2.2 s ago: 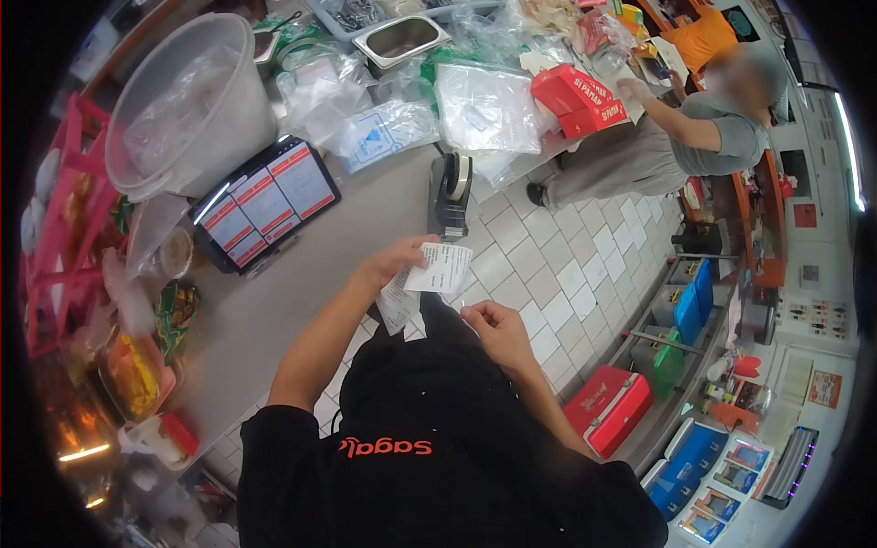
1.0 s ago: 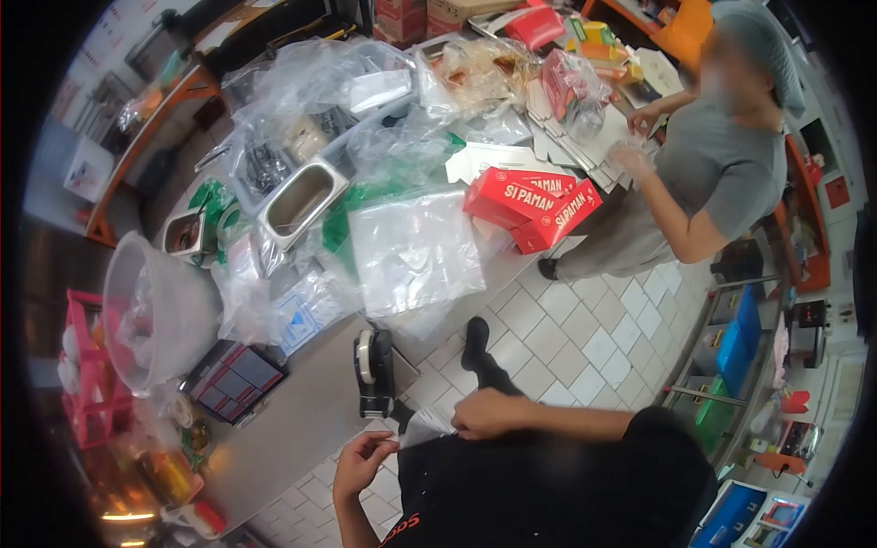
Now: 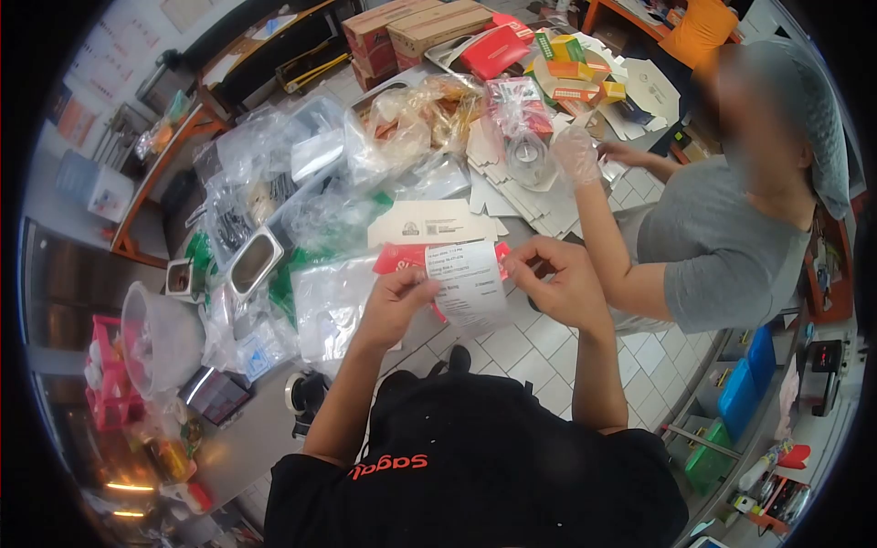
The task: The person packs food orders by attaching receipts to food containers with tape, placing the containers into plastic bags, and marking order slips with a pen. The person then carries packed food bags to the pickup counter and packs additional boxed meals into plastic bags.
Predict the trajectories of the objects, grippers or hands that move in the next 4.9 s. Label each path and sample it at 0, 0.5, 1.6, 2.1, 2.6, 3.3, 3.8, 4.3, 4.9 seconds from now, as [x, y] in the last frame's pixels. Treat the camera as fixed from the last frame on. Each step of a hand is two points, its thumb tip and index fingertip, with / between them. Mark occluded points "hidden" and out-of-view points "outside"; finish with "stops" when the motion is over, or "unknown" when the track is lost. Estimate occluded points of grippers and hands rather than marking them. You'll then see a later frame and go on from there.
long white printed receipt: [466, 285] [457, 217] [496, 136] [496, 136] [496, 136] [496, 136] [500, 134] [507, 127] [511, 107]
left hand: [433, 286]/[440, 283] [436, 145]/[441, 156] [401, 96]/[395, 86] [258, 419]/[260, 416] [283, 429]/[300, 433] [293, 437]/[299, 436] [519, 98]/[514, 103] [512, 103]/[506, 99] [512, 85]/[508, 82]
right hand: [510, 268]/[511, 267] [515, 213]/[519, 216] [560, 226]/[560, 236] [279, 422]/[294, 413] [282, 460]/[290, 463] [321, 462]/[331, 460] [537, 133]/[529, 142] [520, 133]/[516, 138] [519, 111]/[517, 121]

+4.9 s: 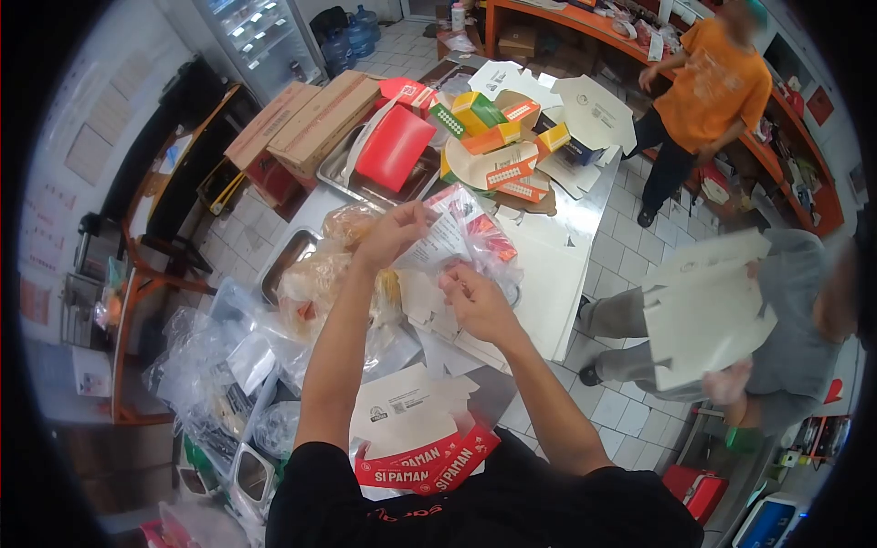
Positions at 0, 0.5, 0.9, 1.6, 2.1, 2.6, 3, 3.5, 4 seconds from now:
long white printed receipt: [436, 244] [426, 272] [392, 288] [388, 539] [424, 437] [446, 252] [440, 255] [422, 317] [422, 317]
left hand: [425, 234]/[419, 230] [405, 257]/[393, 240] [375, 320]/[358, 272] outside/[370, 505] [429, 389]/[410, 339] [430, 225]/[423, 184] [436, 238]/[408, 198] [464, 354]/[467, 303] [468, 380]/[467, 338]
right hand: [446, 282]/[447, 287] [434, 298]/[436, 305] [484, 264]/[468, 250] [405, 531]/[430, 496] [472, 428]/[494, 386] [472, 259]/[494, 237] [550, 276]/[546, 273] [490, 373]/[486, 375] [492, 382]/[486, 384]

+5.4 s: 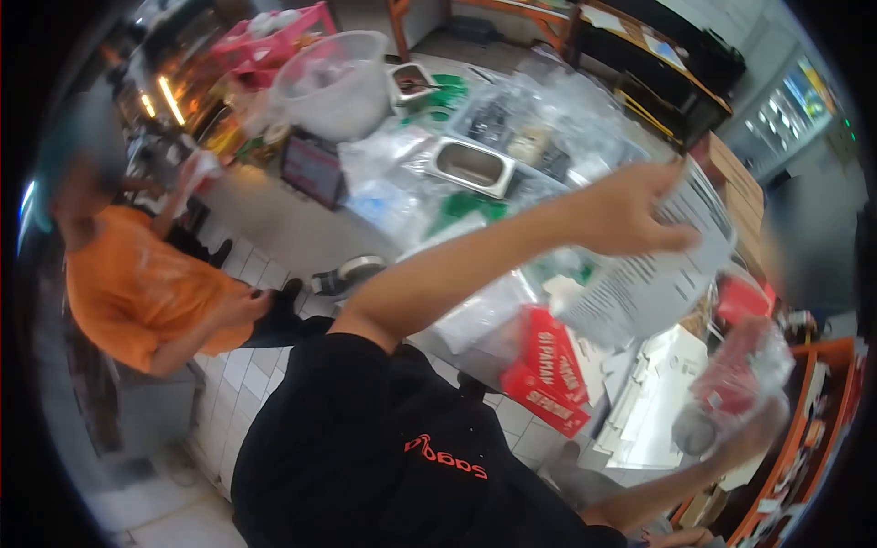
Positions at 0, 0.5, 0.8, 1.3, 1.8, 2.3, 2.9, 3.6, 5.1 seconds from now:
long white printed receipt: [651, 260] [182, 248] [156, 253] [191, 251] [206, 264] [204, 280] [187, 277] [167, 245] [205, 223]
clear plastic bag holding red food boxes: [733, 384] [382, 205] [299, 197] [300, 221] [308, 224] stops
left hand: [684, 241]/[683, 194] [209, 251]/[208, 241] [184, 258]/[181, 251] [219, 241]/[219, 228] [246, 256]/[245, 233] [249, 282]/[252, 254] [233, 272]/[238, 247] [208, 245]/[220, 227] [232, 213]/[234, 195]
right hand: [761, 410]/[771, 397] [330, 121]/[332, 121] [253, 174]/[270, 181] [229, 207]/[238, 176] [250, 238]/[259, 216] [286, 233]/[292, 218] [248, 272]/[237, 265] [217, 264]/[201, 256] [255, 313]/[258, 304]

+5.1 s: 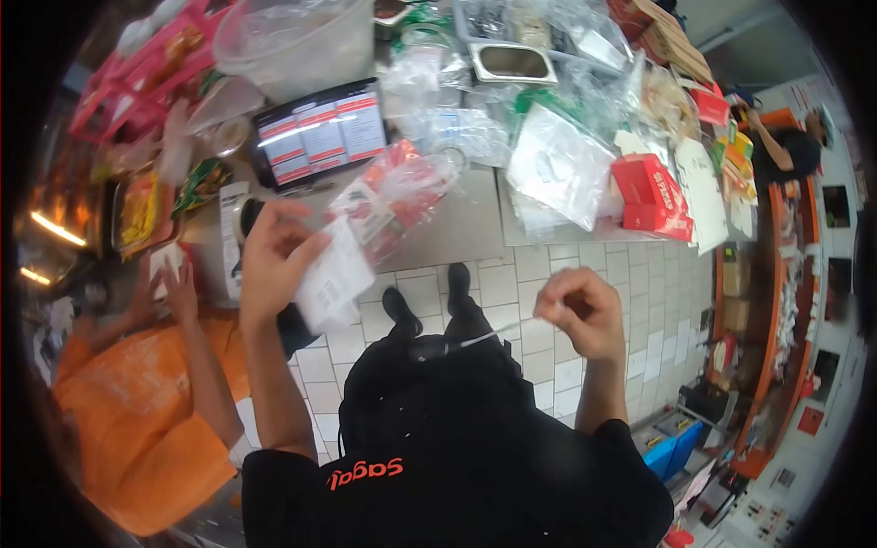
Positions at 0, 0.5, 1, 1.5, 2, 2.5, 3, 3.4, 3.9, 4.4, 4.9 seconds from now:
long white printed receipt: [333, 277] [467, 315] [524, 287] [533, 272] [480, 293] [300, 359] [226, 340] [219, 335] [252, 338] [334, 239] [373, 246]
left hand: [324, 239]/[305, 211] [495, 277]/[493, 264] [531, 245]/[532, 247] [530, 244]/[525, 231] [481, 273]/[446, 212] [303, 358]/[290, 292] [237, 331]/[246, 317] [233, 311]/[244, 302] [242, 296]/[252, 292] [330, 188]/[330, 185] [353, 220]/[338, 225]
right hand: [543, 309]/[549, 293] [520, 255]/[499, 257] [549, 254]/[526, 243] [536, 236]/[528, 221] [593, 276]/[587, 261] [318, 343]/[317, 319] [229, 252]/[236, 258] [231, 379]/[241, 384] [302, 371]/[317, 371] [384, 264]/[392, 265] [461, 204]/[468, 216]

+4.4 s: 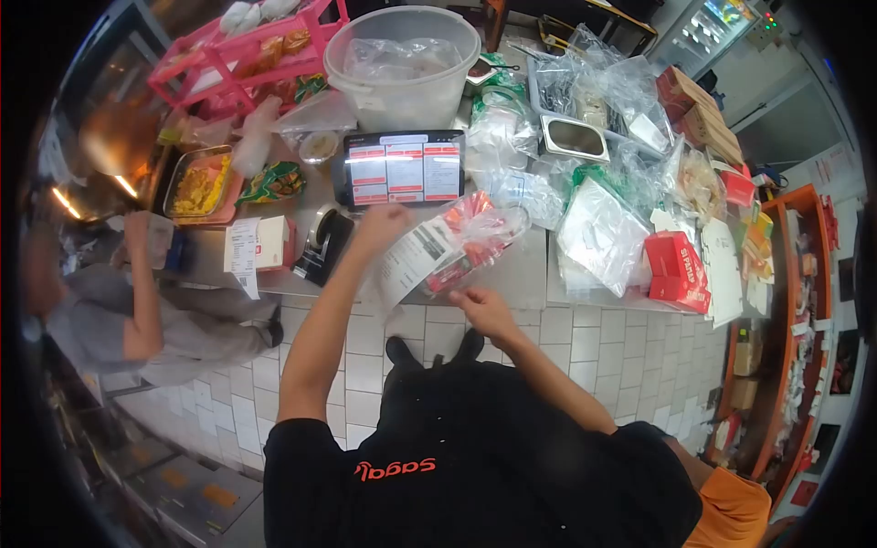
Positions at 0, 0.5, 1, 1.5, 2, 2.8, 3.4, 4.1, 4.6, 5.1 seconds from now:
long white printed receipt: [411, 263] [442, 277] [446, 273] [446, 273] [450, 290] [452, 305] [455, 300] [668, 404] [760, 343] hidden
clear plastic bag holding red food boxes: [463, 240] [463, 240] [463, 240] [463, 240] [463, 240] [463, 240] [477, 259] [632, 357] [763, 343] [739, 261]
left hand: [411, 218]/[408, 215] [424, 251]/[409, 254] [294, 285]/[305, 285] [316, 300]/[318, 301] [440, 333]/[447, 326] [448, 345]/[457, 346] [532, 228]/[532, 217] [751, 294]/[737, 306] [807, 334]/[797, 325] [751, 305]/[749, 298]
right hand: [450, 294]/[454, 298] [527, 254]/[530, 265] [295, 265]/[295, 270] [308, 310]/[310, 311] [440, 391]/[441, 394] [449, 391]/[450, 404] [438, 348]/[435, 363] [638, 351]/[639, 335] [757, 366]/[753, 364] [735, 263]/[737, 265]

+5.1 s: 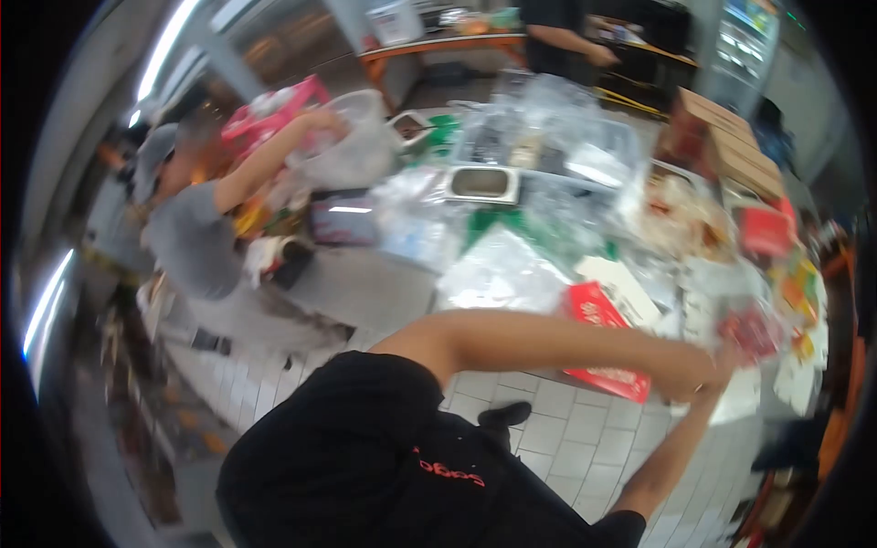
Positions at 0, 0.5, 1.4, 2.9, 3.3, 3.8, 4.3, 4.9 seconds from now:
clear plastic bag holding red food boxes: [747, 333] [723, 323] [723, 323] hidden hidden hidden hidden hidden
white order slip with QR code: [258, 260] [258, 260] [288, 304] [365, 289] [364, 289] [364, 294] [364, 298] [332, 270]
pen: [327, 251] [327, 251] [415, 295] [376, 292] [387, 303] [386, 306] [372, 294] [322, 249]
left hand: [691, 402]/[696, 390] [267, 262]/[266, 264] [288, 275]/[291, 255] [358, 309]/[351, 269] [358, 310]/[352, 266] unknown
right hand: [732, 335]/[745, 340] [540, 320]/[543, 312] [382, 283]/[394, 285] [345, 280]/[350, 281] [357, 291]/[358, 288] [363, 297]/[364, 295] [357, 296]/[368, 279] [464, 287]/[469, 283]

